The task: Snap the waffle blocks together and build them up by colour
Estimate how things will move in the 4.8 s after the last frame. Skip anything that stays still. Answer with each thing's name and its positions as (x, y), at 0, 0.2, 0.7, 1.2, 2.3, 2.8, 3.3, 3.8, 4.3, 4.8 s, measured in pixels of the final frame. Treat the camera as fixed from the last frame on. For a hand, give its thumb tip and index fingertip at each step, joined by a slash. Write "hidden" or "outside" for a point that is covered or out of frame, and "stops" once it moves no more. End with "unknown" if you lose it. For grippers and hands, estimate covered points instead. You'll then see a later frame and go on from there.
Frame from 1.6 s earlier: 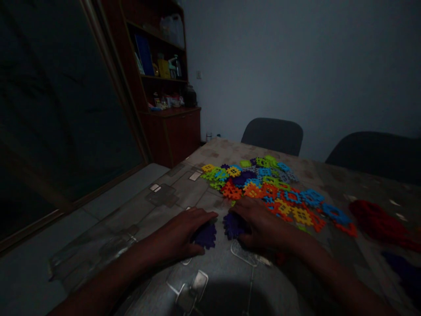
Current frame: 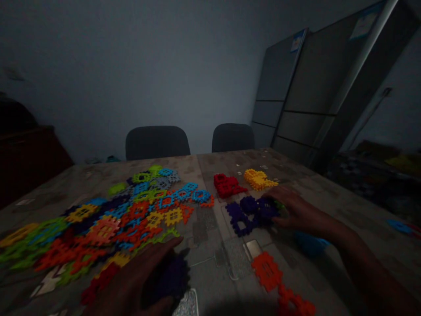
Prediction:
solid purple waffle blocks: (171, 277) (190, 264) (208, 247) (212, 233) (234, 208) stops
purple waffle blocks: (266, 209) (265, 210) (252, 201) (250, 203) stops
left hand: (162, 292)/(172, 244) (187, 273)/(195, 233) (205, 258)/(212, 220) (212, 246)/(215, 211) (230, 204)/(235, 198) (224, 211)/(231, 201) (225, 211)/(232, 202) (225, 212)/(233, 203) (222, 213)/(233, 204) (221, 215)/(234, 206)
right hand: (270, 217)/(261, 202) (271, 219)/(262, 204) (261, 206)/(248, 193) (260, 208)/(246, 197) (259, 199)/(249, 193) (261, 200)/(252, 198) (256, 210)/(243, 191) (255, 211)/(241, 192) (259, 205)/(244, 190) (258, 199)/(244, 193)

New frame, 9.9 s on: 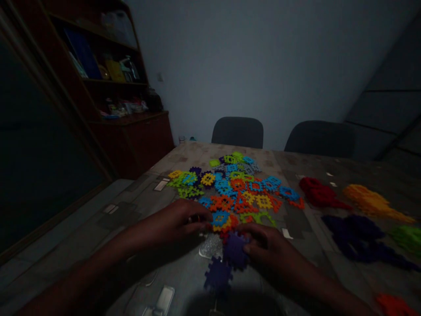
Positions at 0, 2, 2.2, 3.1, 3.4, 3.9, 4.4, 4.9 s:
solid purple square block: (218, 276) hidden (219, 274) hidden hidden (187, 262) stops
solid purple square block: (236, 249) hidden (220, 272) hidden hidden (187, 260) stops
solid purple square block: hidden hidden hidden hidden (197, 189) (197, 189) (195, 200) (194, 199)
yellow four-hole block: (208, 179) (208, 179) (208, 179) (218, 194) (222, 199) (221, 204) (220, 209) hidden
right hand: (242, 247)/(231, 236) (234, 237)/(226, 221) (243, 245)/(235, 238) (196, 186)/(196, 178) (219, 204)/(213, 204) (205, 192)/(205, 186) (223, 202)/(218, 206) (225, 209)/(222, 212)

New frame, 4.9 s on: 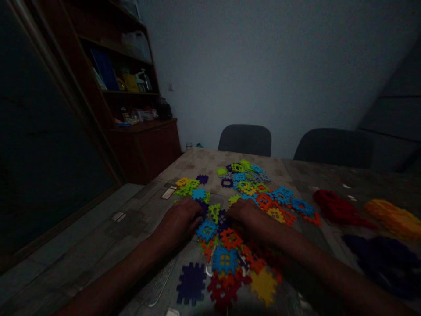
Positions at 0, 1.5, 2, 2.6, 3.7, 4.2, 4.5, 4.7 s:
solid purple square block: (201, 209) (189, 278) stops
purple open frame block: hidden (247, 269) (247, 269) (249, 265) outside outside (303, 315) (303, 314)
purple four-hole block: hidden hidden hidden hidden (224, 223) (225, 216) (221, 204) (224, 206)
left hand: (201, 218)/(202, 221) (185, 298)/(201, 258) (223, 232)/(229, 231) (231, 219)/(229, 211) (227, 215)/(225, 208) (228, 216)/(226, 210) (220, 203)/(225, 198) (223, 205)/(225, 207)
right hand: (233, 221)/(230, 224) (250, 235)/(245, 235) (258, 250)/(246, 238) (255, 258)/(253, 251) outside/(296, 304) outside/(292, 293) outside/(289, 287) outside/(291, 282)

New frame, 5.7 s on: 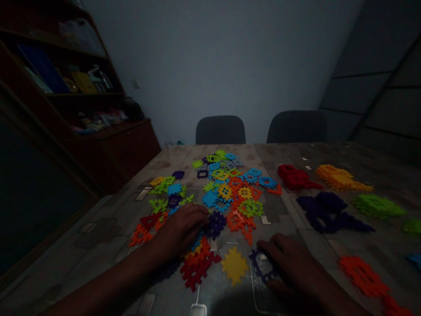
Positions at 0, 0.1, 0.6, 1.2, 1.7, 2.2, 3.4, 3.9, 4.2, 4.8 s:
purple open frame block: (264, 264) (264, 263) (266, 265) (264, 253) (264, 253) (268, 261) (268, 243) stops
purple four-hole block: (214, 223) (215, 223) (215, 220) (168, 242) (164, 258) hidden hidden (253, 303) (253, 288) (259, 276)
purple four-hole block: hidden hidden hidden (211, 225) (211, 225) (211, 225) (211, 225) (218, 224) (213, 223) (234, 255)
left hand: (201, 222)/(210, 227) (207, 224)/(214, 215) (212, 232)/(222, 214) (168, 256)/(175, 226) (168, 279)/(175, 242) (240, 315)/(231, 307) outside/(249, 313) (218, 240)/(225, 227) (210, 234)/(221, 218) (236, 254)/(247, 226)
right hand: (277, 280)/(255, 246) (276, 279)/(255, 249) (275, 279)/(259, 251) (268, 262)/(257, 243) (270, 263)/(259, 244) (275, 273)/(264, 249) (276, 255)/(269, 235) (270, 280)/(262, 259) (270, 300)/(257, 280) (263, 281)/(251, 239)

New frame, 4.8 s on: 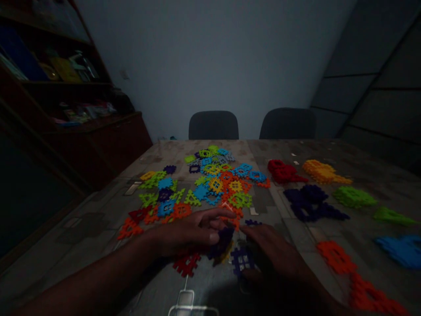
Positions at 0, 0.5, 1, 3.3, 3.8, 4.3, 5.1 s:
solid purple square block: hidden hidden (154, 253) hidden hidden (251, 213) (291, 191)
solid purple square block: hidden hidden (154, 251) hidden hidden (251, 211) (292, 189)
solid purple square block: hidden hidden (154, 249) hidden hidden (251, 209) (293, 188)
purple four-hole block: (243, 261) (246, 259) (243, 259) (317, 249) (315, 190) stops
purple four-hole block: (220, 243) (247, 247) (243, 256) (316, 246) (314, 188) stops
left hand: (221, 240)/(234, 216) (222, 234)/(226, 214) (147, 240)/(157, 229) unknown
right hand: (247, 266)/(237, 228) (241, 267)/(245, 225) (246, 271)/(242, 233) (320, 263)/(304, 215) (319, 196)/(305, 175) (320, 199)/(303, 176) (322, 201)/(303, 178)

